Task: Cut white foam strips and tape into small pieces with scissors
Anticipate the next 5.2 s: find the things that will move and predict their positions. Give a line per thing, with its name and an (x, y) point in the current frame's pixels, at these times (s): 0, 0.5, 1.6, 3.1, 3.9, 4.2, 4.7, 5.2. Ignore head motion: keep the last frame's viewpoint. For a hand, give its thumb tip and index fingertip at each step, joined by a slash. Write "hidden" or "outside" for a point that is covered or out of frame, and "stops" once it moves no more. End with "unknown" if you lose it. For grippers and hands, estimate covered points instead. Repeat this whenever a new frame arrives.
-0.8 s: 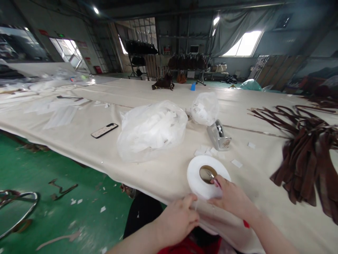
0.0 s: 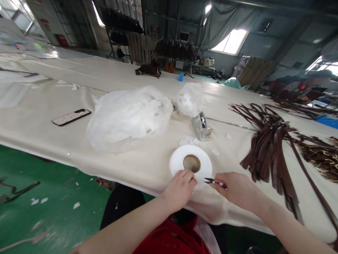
white foam tape roll: (191, 165) (195, 177) (194, 183) stops
small red-handled thread snips: (215, 182) (205, 204) (197, 212) (192, 196) (202, 226) (200, 218) (194, 222) (205, 216)
left hand: (192, 188)/(195, 186) (185, 199)/(191, 195) (189, 210)/(189, 202) (185, 206)/(194, 195) (185, 208)/(189, 197) (185, 208)/(189, 197) (185, 209)/(191, 196) (184, 208)/(188, 198)
right hand: (214, 183)/(220, 190) (206, 204)/(213, 209) (199, 212)/(205, 214) (196, 215)/(195, 206) (206, 229)/(206, 218) (202, 223)/(203, 212) (197, 224)/(198, 217) (208, 220)/(211, 214)

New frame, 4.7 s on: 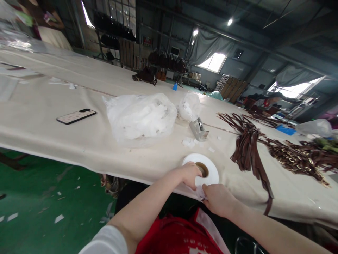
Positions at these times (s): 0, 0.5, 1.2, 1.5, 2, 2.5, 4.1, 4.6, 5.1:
small red-handled thread snips: (204, 199) (213, 191) (209, 191) (205, 190) (204, 191) (208, 191) hidden hidden hidden
right hand: (207, 199)/(207, 195) (217, 191)/(217, 188) (212, 192)/(211, 187) (209, 191)/(207, 188) (206, 191)/(205, 188) (209, 193)/(209, 189) (207, 190)/(205, 188) unknown

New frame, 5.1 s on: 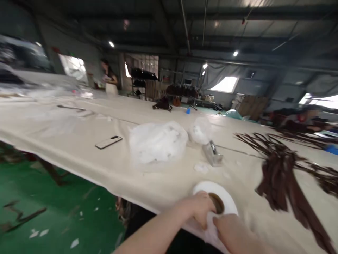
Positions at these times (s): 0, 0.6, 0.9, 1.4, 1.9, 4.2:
small red-handled thread snips: hidden (224, 236) (226, 236) (231, 237) (235, 238) (221, 207)
left hand: (209, 232)/(214, 222) (206, 229)/(212, 220) (207, 230)/(214, 220) (206, 230)/(214, 219) (208, 228)/(218, 207) (212, 231)/(212, 232)
right hand: (221, 231)/(221, 234) (226, 239)/(224, 232) (221, 239)/(219, 234) (221, 239)/(222, 237) (238, 241)/(240, 243) (222, 211)/(218, 208)

